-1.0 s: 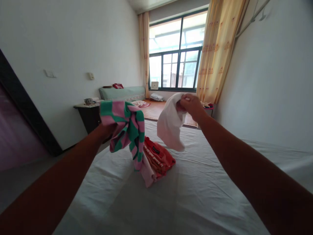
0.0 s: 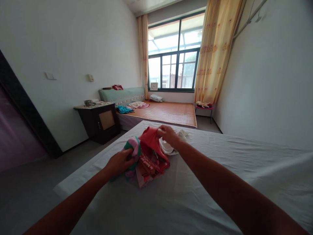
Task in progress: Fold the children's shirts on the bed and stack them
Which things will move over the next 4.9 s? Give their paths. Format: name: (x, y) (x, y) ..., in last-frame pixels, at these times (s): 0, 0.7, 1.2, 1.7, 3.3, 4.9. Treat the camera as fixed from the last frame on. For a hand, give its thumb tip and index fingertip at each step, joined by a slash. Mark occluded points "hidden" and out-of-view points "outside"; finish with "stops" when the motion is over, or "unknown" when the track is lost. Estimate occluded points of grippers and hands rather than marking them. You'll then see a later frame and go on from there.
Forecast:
green and pink striped shirt: (132, 151) (127, 150) (127, 150) (127, 150) (113, 174) (124, 149)
red printed T-shirt: (153, 149) (183, 135) (183, 149) (177, 167) (169, 148) (169, 148)
rust-orange shirt: (148, 171) (146, 172) (144, 172) (164, 134) (143, 142) (143, 142)
light pink shirt: (141, 180) (141, 180) (141, 180) (141, 180) (135, 172) (161, 146)
right hand: (158, 131)/(158, 133) (199, 106)/(200, 109) (197, 121)/(200, 120) (187, 126)/(188, 124) (144, 169)/(146, 169) (171, 140)/(172, 138)

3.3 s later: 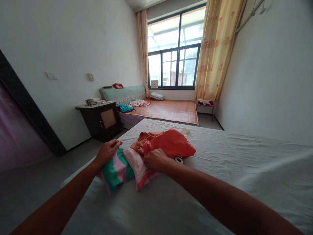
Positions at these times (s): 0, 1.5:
green and pink striped shirt: (116, 170) (127, 145)
light pink shirt: (139, 167) (163, 142)
left hand: (122, 143)/(123, 145) (118, 126)/(117, 123)
right hand: (146, 165)/(149, 166) (173, 137)/(173, 135)

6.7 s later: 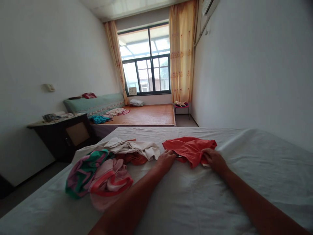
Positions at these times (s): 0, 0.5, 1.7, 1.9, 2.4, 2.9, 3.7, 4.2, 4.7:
red printed T-shirt: (190, 149) (195, 154) (190, 150) (188, 157) (190, 153) (194, 153) (203, 150) (186, 128) (190, 121)
left hand: (175, 160)/(178, 159) (152, 154)/(156, 150) (155, 128)/(154, 126) (161, 141)/(160, 140) (167, 165)/(170, 166) (172, 161)/(170, 162) (171, 157)/(173, 155) unknown
right hand: (204, 153)/(201, 152) (216, 151)/(215, 150) unknown

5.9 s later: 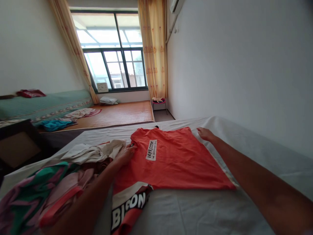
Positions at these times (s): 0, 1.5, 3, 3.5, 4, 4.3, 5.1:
red printed T-shirt: (174, 160) (172, 159) (169, 157) (170, 150) (171, 145) (170, 143) (176, 151)
left hand: (134, 151)/(137, 147) (136, 153)/(136, 153) (121, 179)/(124, 182) unknown
right hand: (195, 132)/(195, 130) (197, 152)/(193, 145) (222, 170)/(216, 170) unknown

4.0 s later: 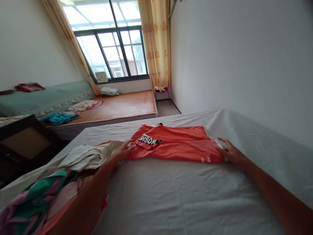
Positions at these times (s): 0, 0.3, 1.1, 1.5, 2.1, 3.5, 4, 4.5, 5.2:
red printed T-shirt: (175, 145) (174, 145) (181, 156) (176, 156) (176, 155) (178, 157) (181, 156) (182, 161) (178, 164)
right hand: (216, 146)/(216, 138) (215, 148)/(211, 143) (159, 169)/(152, 166) (159, 171)/(153, 170) (176, 165)/(175, 151) (200, 132)/(198, 127) (198, 131)/(199, 132) (214, 143)/(212, 142) (211, 136)/(211, 139)

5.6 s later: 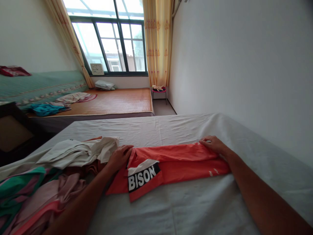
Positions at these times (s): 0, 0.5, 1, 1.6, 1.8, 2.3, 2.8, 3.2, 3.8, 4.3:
left hand: (132, 149)/(134, 148) (126, 147)/(129, 146) (123, 152)/(129, 149) (140, 181)/(148, 164) (126, 198)/(141, 181) (141, 157)/(142, 161) (140, 158)/(145, 147) (151, 174)/(155, 159) (150, 173)/(155, 161) (135, 157)/(141, 155)
right hand: (201, 141)/(202, 143) (215, 134)/(213, 137) (205, 141)/(205, 139) (193, 152)/(189, 143) (196, 149)/(193, 142) (165, 187)/(160, 158) (167, 163)/(162, 151) (167, 173)/(162, 158) (215, 153)/(218, 149) (196, 150)/(197, 152)

